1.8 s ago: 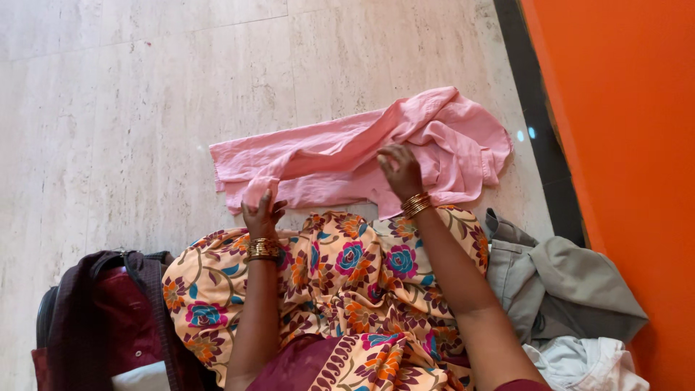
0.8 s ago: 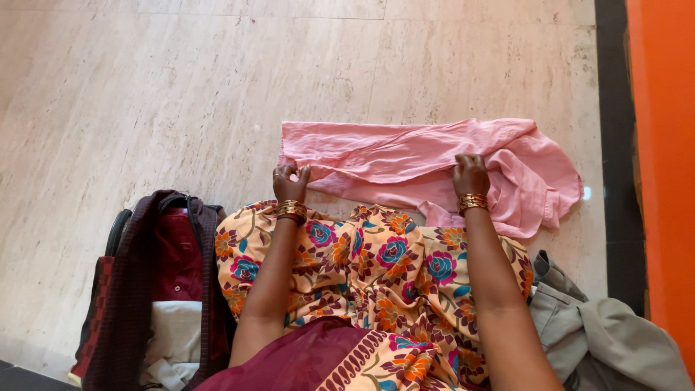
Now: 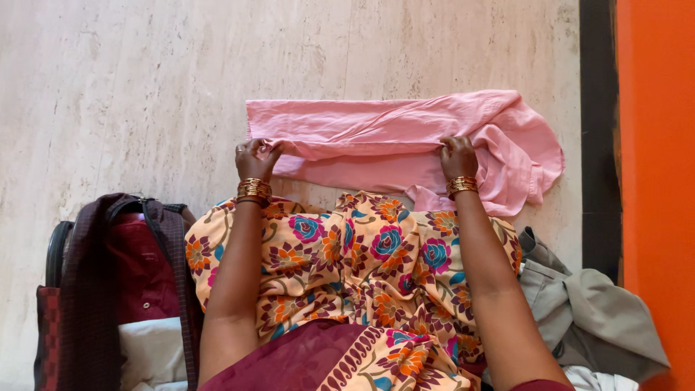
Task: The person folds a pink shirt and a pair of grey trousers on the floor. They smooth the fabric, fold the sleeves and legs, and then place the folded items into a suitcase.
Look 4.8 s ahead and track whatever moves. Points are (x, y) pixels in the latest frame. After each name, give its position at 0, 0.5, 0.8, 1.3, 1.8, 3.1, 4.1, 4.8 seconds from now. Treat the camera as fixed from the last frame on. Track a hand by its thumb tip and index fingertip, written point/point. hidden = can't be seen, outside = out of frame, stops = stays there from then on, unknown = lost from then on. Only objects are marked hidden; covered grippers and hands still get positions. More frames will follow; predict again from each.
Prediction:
pink shirt: (407, 147) (403, 138) (411, 140) (408, 140) (409, 146) (413, 133) (414, 138) (430, 151)
left hand: (280, 148)/(267, 144) (256, 83)/(256, 83) (261, 132)/(266, 132) (278, 130)/(270, 119) (279, 118)/(268, 126) (380, 119)/(375, 96) (317, 121)/(303, 97) (389, 206)/(388, 196)
right hand: (443, 146)/(442, 140) (446, 139)/(446, 133) (439, 147)/(440, 141) (437, 149)/(435, 143) (455, 121)/(457, 118) (401, 109)/(410, 89) (483, 129)/(489, 121) (491, 208)/(495, 201)

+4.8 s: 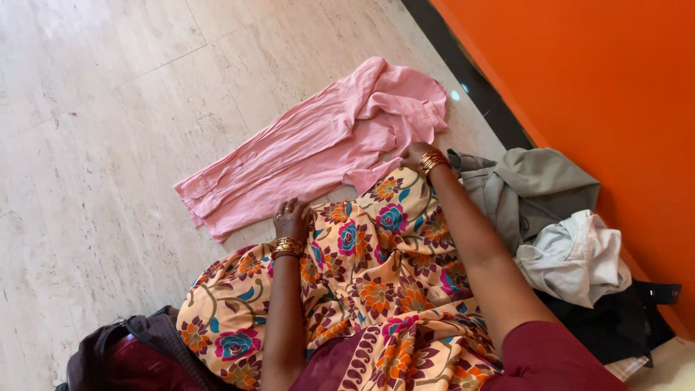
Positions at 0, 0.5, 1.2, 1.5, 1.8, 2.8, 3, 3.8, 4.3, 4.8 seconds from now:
pink shirt: (320, 143) (332, 144) (310, 144) (302, 140) (299, 138) (298, 138) (294, 137) (312, 143) (314, 138) (313, 137)
left hand: (312, 210)/(307, 202) (319, 214)/(302, 191) (234, 174)/(234, 151) (221, 199)/(222, 190) (221, 206)/(217, 191) (188, 197)/(186, 194) (180, 202)/(179, 197) (186, 208)/(181, 211) (329, 146)/(319, 126) (261, 178)/(236, 165)
right hand: (397, 162)/(398, 154) (308, 232)/(300, 207) (355, 154)/(355, 148) (348, 158)/(350, 154) (345, 161)/(348, 155) (346, 157)/(349, 153) (345, 153)/(348, 149) (346, 125)/(345, 121) (340, 128)/(351, 111) (335, 131)/(348, 110)

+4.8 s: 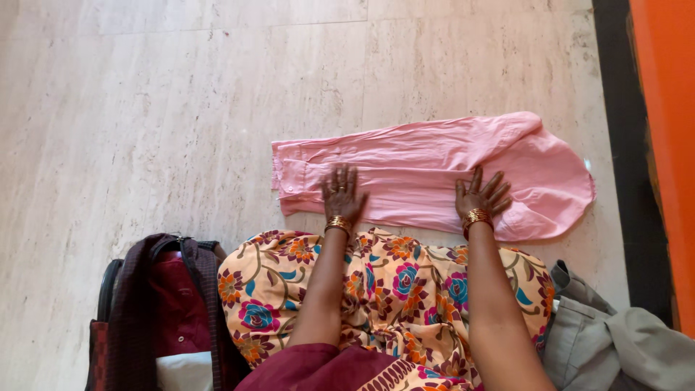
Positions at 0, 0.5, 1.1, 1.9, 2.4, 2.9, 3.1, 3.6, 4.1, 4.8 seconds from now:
pink shirt: (434, 176) (419, 177) (420, 181) (413, 178) (411, 174) (433, 188) (433, 188) (433, 193) (451, 198) (474, 200)
left hand: (368, 189)/(353, 166) (396, 190)/(384, 164) (325, 176)/(302, 159) (323, 182)/(305, 163) (291, 170)/(258, 167) (291, 188)/(278, 185) (290, 186)/(276, 184) (283, 189)/(271, 184) (309, 181)/(302, 175) (422, 207)/(421, 194)
right hand: (458, 180)/(481, 166) (435, 177)/(456, 159) (429, 177)/(447, 157) (424, 183)/(443, 162) (409, 190)/(425, 167) (400, 216)/(410, 189) (400, 217)/(410, 190) (399, 220)/(409, 193) (401, 205)/(407, 184) (419, 189)/(425, 177)

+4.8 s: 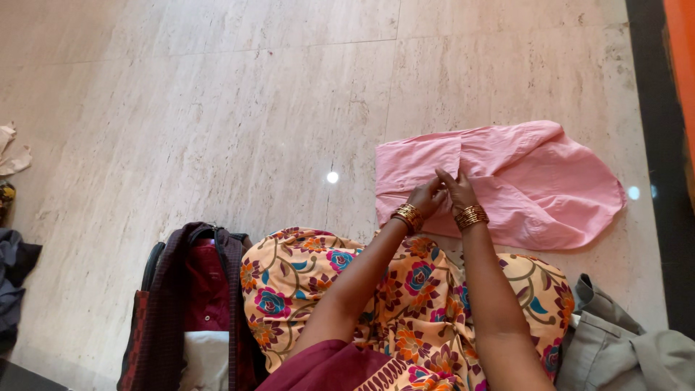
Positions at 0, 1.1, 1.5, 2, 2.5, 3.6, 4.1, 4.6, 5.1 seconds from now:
pink shirt: (494, 182) (488, 180) (500, 178) (496, 177) (468, 178) (413, 166) (418, 168) (424, 172) (424, 177)
left hand: (442, 190)/(442, 178) (372, 202)/(368, 196) (372, 203)/(370, 198) (374, 206)/(375, 202) (358, 198)/(352, 191) (335, 177)/(331, 179) (344, 178)/(340, 182) (339, 173)/(337, 179) (337, 172)/(336, 179)
right hand: (439, 171)/(446, 163) (446, 158)/(450, 156) (485, 162)/(500, 149) (422, 178)/(435, 157) (398, 177)/(412, 157) (356, 180)/(365, 161) (408, 189)/(408, 183) (443, 135)/(445, 131) (455, 167)/(457, 166)

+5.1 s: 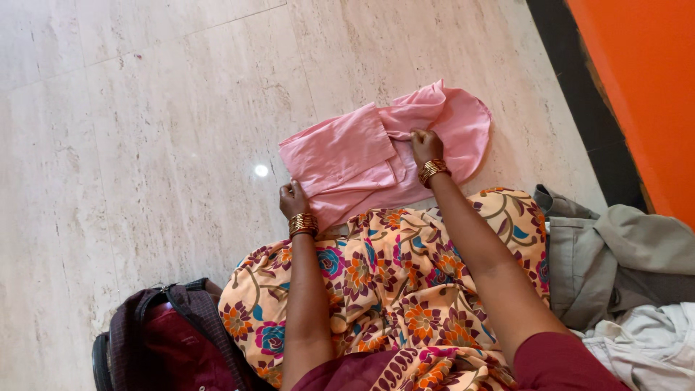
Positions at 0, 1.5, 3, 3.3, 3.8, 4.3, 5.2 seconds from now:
pink shirt: (386, 154) (381, 156) (388, 153) (392, 154) (392, 155) (392, 152) (395, 143)
left hand: (294, 180)/(295, 187) (294, 181)/(292, 186) (304, 185)/(296, 188) (366, 194)/(350, 184) (365, 193)/(363, 187) (379, 195)/(378, 181) (339, 185)/(324, 167)
right hand: (412, 134)/(413, 132) (434, 143)/(437, 138) (378, 143)/(389, 132) (380, 145)/(391, 135) (372, 151)/(384, 135) (388, 139)/(391, 126) (358, 155)/(360, 129)

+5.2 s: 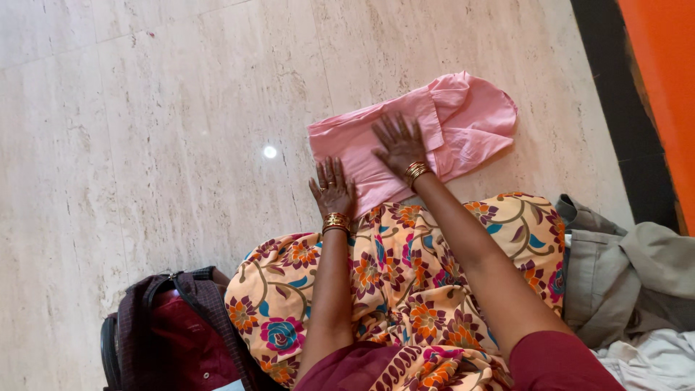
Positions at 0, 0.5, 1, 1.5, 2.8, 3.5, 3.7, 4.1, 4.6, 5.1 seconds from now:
pink shirt: (410, 139) (413, 135) (411, 134) (416, 134) (412, 140) (407, 140) (409, 142) (408, 146) (411, 158) (408, 167)
left hand: (351, 180)/(336, 160) (366, 170)/(358, 157) (359, 158)/(357, 154) (356, 160)/(349, 151) (347, 204)/(338, 199) (335, 195)/(331, 194) (329, 194)/(324, 200) (347, 187)/(333, 193) (342, 189)/(343, 195) (344, 197)/(348, 201)
right hand: (372, 150)/(375, 123) (409, 162)/(416, 161) (403, 151)/(408, 149) (405, 134)/(407, 128) (437, 147)/(437, 144) (394, 181)/(398, 164) (397, 176)/(402, 164) (380, 178)/(383, 151) (366, 222)/(366, 178) (367, 217)/(353, 193)

